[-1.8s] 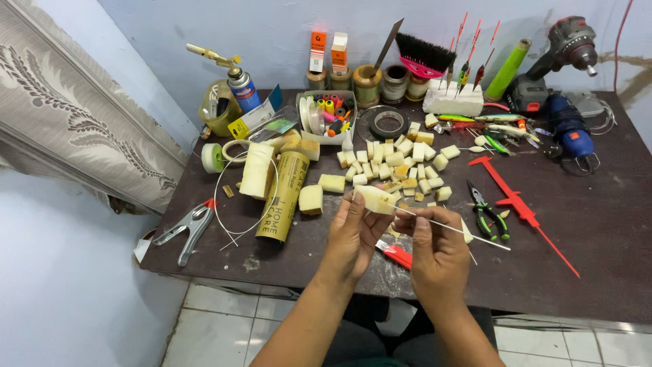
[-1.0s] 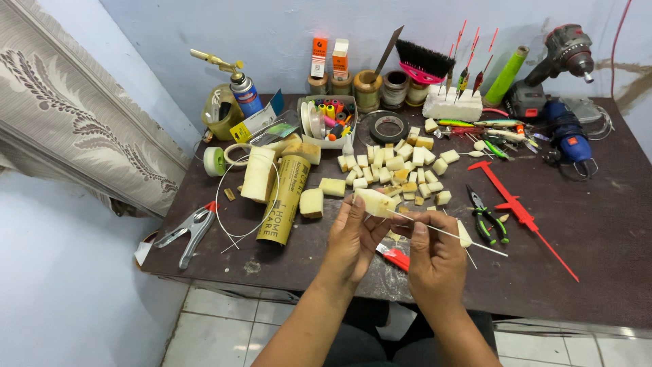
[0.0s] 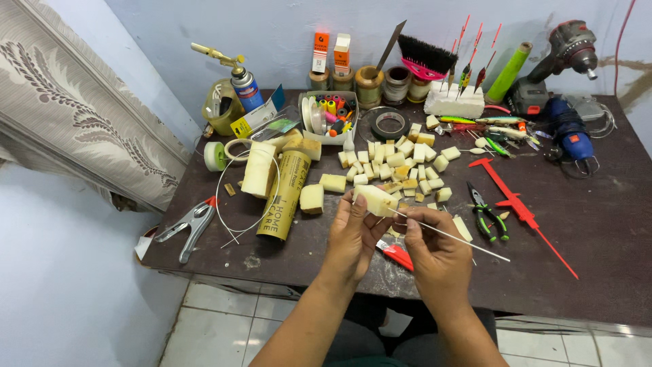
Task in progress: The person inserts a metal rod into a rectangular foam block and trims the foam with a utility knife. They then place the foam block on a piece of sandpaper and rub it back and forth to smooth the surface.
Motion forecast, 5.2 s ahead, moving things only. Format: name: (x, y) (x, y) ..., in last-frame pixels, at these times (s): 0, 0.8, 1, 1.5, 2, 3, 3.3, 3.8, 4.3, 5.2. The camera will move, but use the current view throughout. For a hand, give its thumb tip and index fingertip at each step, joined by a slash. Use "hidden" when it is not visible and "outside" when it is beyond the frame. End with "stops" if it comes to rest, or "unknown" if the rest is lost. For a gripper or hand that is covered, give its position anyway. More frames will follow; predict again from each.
thin white rod: (449, 236) (445, 240) (444, 242) (440, 246) (440, 246) (439, 248) (442, 252) (440, 253) (440, 256) (427, 251)
right hand: (410, 223)/(406, 215) (406, 225)/(404, 218) (405, 225)/(403, 220) (404, 226)/(404, 225) (406, 226)/(404, 232) (404, 230)/(402, 228) (406, 232)/(405, 227) (405, 227)/(404, 235) (406, 233)/(405, 230) (414, 245)/(413, 215)

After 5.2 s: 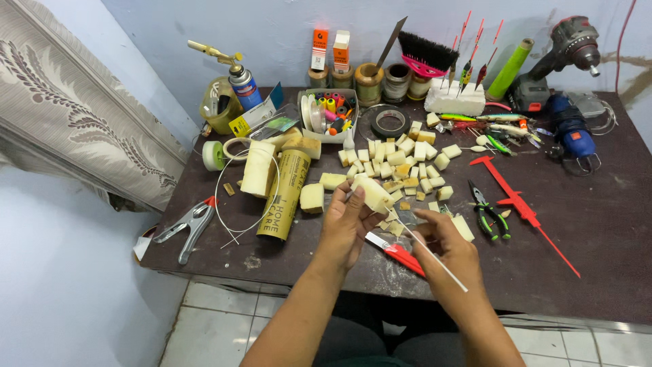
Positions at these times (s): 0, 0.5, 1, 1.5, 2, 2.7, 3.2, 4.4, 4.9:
rectangular cream foam block: (373, 194) (381, 187) (386, 188) (387, 187) (387, 188) (386, 186) (389, 187) (408, 159) (403, 151)
thin white rod: (429, 251) (405, 256) (400, 240) (401, 238) (399, 237) (398, 237) (398, 236) (405, 207) (405, 202)
left hand: (359, 188)/(358, 181) (381, 186)/(376, 170) (384, 187)/(378, 168) (382, 186)/(377, 167) (382, 186)/(379, 166) (380, 184)/(376, 164) (392, 186)/(384, 165) (412, 157)/(411, 132) (406, 148)/(402, 126)
right hand: (415, 244)/(415, 214) (392, 230)/(392, 229) (391, 226)/(392, 229) (392, 224)/(388, 229) (389, 228)/(393, 229) (390, 226)/(392, 226) (392, 223)/(393, 225) (402, 190)/(404, 192) (402, 189)/(406, 193)

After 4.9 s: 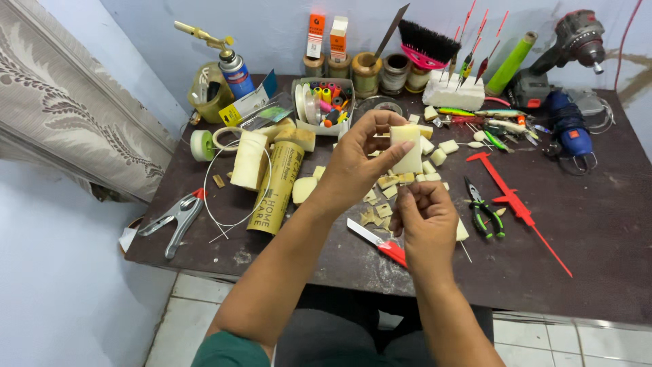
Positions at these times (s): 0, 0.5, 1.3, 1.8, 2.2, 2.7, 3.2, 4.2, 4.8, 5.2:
rectangular cream foam block: (405, 149) (403, 162) (402, 172) (401, 166) (399, 163) (393, 159) (391, 160) (394, 153) (395, 151) (395, 159)
thin white rod: (404, 202) (400, 212) (401, 224) (403, 242) (404, 245) (400, 237) (397, 228) (397, 223) (400, 223) (401, 236)
left hand: (409, 146)/(405, 122) (399, 161)/(399, 136) (400, 171)/(397, 146) (381, 151)/(380, 123) (385, 152)/(396, 145) (374, 140)/(397, 134) (392, 158)/(394, 137) (383, 148)/(402, 130) (388, 145)/(394, 131) (380, 147)/(402, 145)
right hand: (402, 188)/(406, 193) (398, 200)/(401, 205) (399, 208)/(397, 214) (404, 207)/(399, 211) (404, 203)/(397, 205) (394, 209)/(395, 210) (393, 205)/(395, 207) (395, 204)/(391, 209) (393, 204)/(395, 208) (395, 207)/(396, 213)

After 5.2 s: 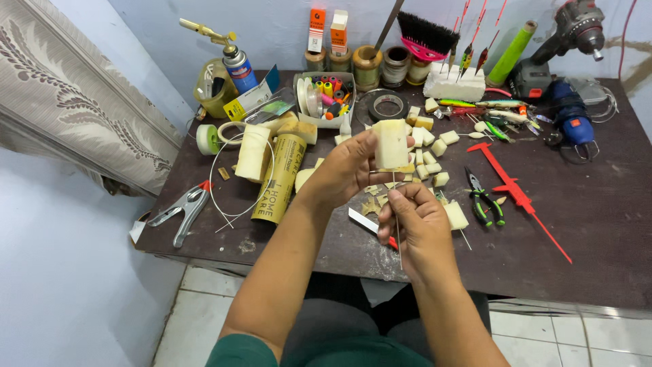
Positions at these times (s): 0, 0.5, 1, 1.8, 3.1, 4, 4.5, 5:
left hand: (376, 132)/(398, 130) (379, 145)/(399, 133) (373, 147)/(400, 134) (382, 148)/(399, 132) (370, 146)/(396, 139) (367, 139)/(396, 121) (369, 138)/(379, 121) (372, 141)/(380, 125)

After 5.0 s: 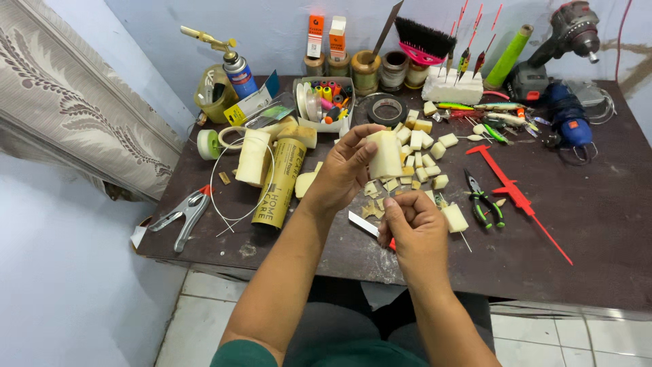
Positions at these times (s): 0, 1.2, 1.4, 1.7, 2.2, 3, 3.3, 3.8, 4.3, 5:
left hand: (372, 144)/(380, 129) (390, 144)/(393, 129) (362, 127)/(378, 109) (382, 141)/(391, 124) (386, 144)/(391, 125) (391, 147)/(394, 129) (390, 147)/(392, 128) (385, 142)/(388, 120) (372, 138)/(386, 126) (387, 148)/(387, 128)

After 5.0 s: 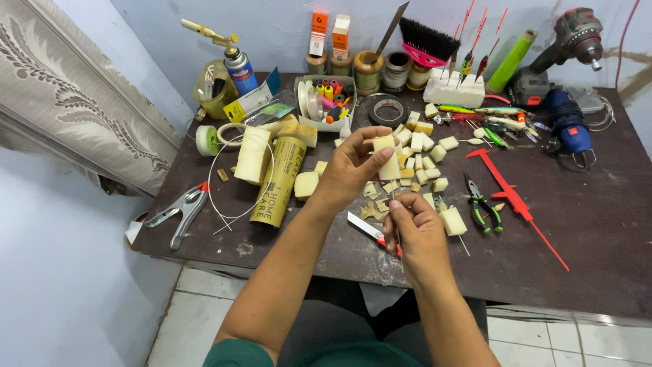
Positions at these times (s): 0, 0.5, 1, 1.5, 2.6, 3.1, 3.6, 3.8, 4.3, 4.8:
left hand: (389, 149)/(390, 129) (393, 154)/(393, 134) (397, 158)/(396, 135) (400, 155)/(395, 133) (397, 155)/(392, 133) (398, 156)/(395, 134) (389, 153)/(397, 135) (377, 145)/(393, 125) (393, 158)/(392, 138) (401, 165)/(397, 142)

